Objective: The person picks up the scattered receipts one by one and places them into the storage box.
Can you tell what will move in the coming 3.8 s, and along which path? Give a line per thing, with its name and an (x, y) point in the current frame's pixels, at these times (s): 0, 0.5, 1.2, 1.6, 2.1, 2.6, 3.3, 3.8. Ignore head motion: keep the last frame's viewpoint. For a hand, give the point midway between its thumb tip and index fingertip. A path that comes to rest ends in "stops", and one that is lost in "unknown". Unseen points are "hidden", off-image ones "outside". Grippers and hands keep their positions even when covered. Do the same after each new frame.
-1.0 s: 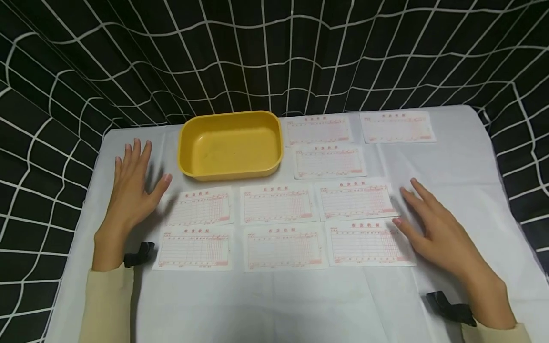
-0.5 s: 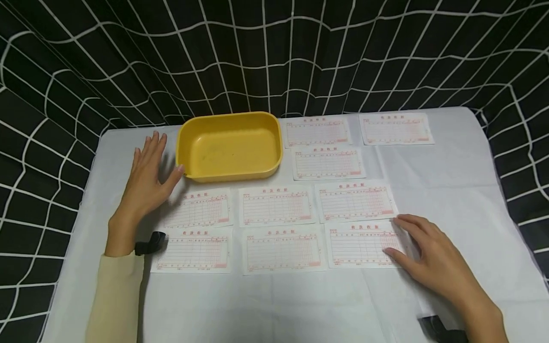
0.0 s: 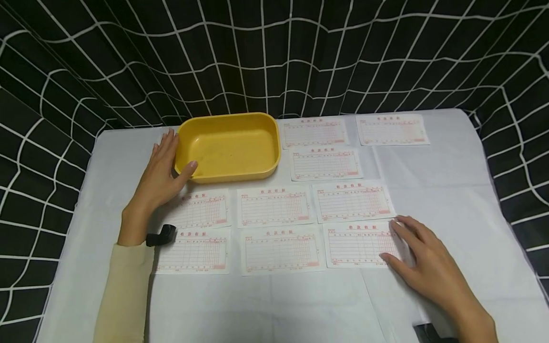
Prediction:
white receipt with red print: (365, 245) (365, 245) (366, 245) (368, 246) (374, 248) (378, 247) (346, 183) (307, 158)
right hand: (388, 234) (389, 232) (392, 234) (396, 234) (401, 240) (414, 231) (385, 182) (349, 157)

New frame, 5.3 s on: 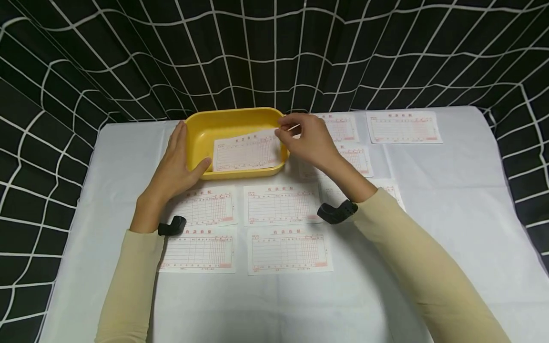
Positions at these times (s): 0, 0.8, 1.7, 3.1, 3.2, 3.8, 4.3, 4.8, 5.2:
white receipt with red print: (385, 191) (385, 191) (385, 191) (385, 191) (361, 201) (368, 197) (367, 199) (363, 185) (359, 160)
right hand: (289, 134) (342, 165) (367, 190) (379, 194) (380, 194) (390, 193) (393, 195) (395, 182) (396, 155)

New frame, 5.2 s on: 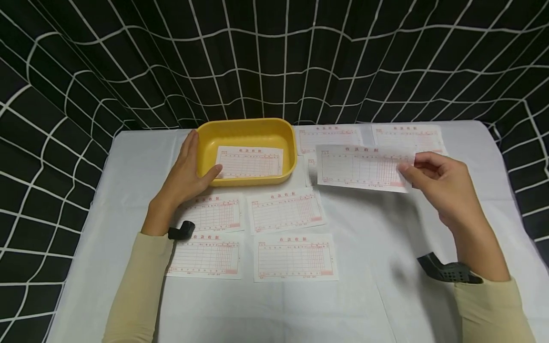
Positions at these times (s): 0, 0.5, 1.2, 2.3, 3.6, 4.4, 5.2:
white receipt with red print: (365, 169) (320, 144) (257, 150) (235, 161) stops
right hand: (401, 165) (361, 147) (298, 148) (283, 154) (314, 197) stops

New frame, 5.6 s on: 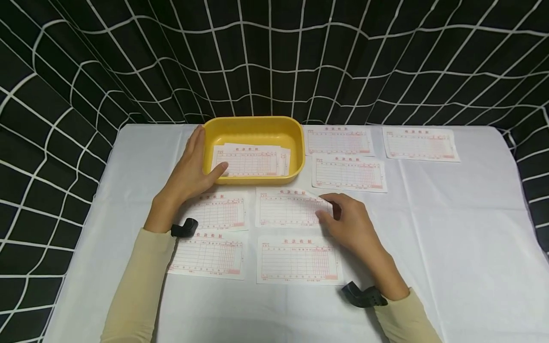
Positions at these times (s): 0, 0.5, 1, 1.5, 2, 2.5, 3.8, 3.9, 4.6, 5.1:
white receipt with red print: (294, 207) (299, 206) (302, 204) (306, 199) (290, 159) (262, 149) (258, 158) stops
right hand: (327, 204) (332, 202) (340, 199) (347, 190) (333, 155) (302, 143) (323, 160) (323, 167) (334, 213) (327, 242)

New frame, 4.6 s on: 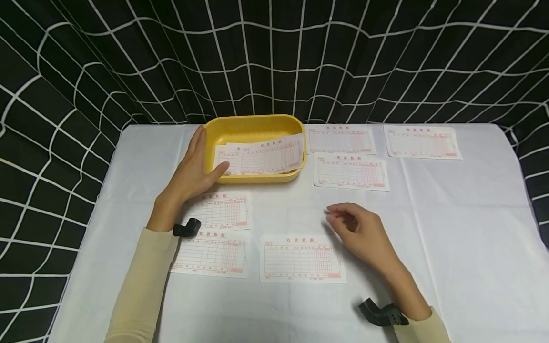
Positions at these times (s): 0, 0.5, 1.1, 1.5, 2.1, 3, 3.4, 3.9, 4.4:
white receipt with red print: (302, 258) (302, 258) (302, 258) (302, 257) (301, 256) (309, 244) (315, 220) (290, 165) (260, 143)
right hand: (335, 212) (329, 241) (334, 245) (333, 247) (334, 251) (346, 234) (355, 209) (335, 163) (301, 140)

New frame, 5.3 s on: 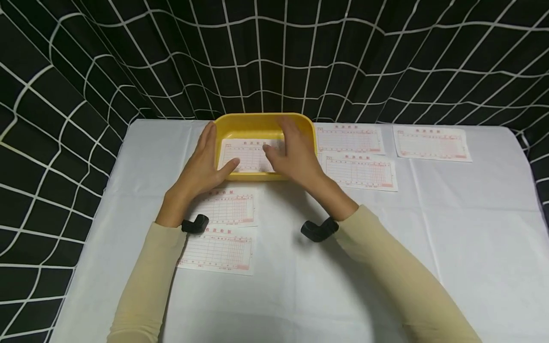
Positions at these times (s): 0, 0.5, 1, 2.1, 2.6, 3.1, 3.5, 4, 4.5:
white receipt with red print: (216, 251) (216, 251) (216, 251) (216, 251) (217, 250) (222, 254) (246, 240) (274, 187) (274, 146)
right hand: (283, 138) (264, 209) (253, 240) (257, 241) (263, 241) (268, 238) (288, 222) (317, 181) (318, 142)

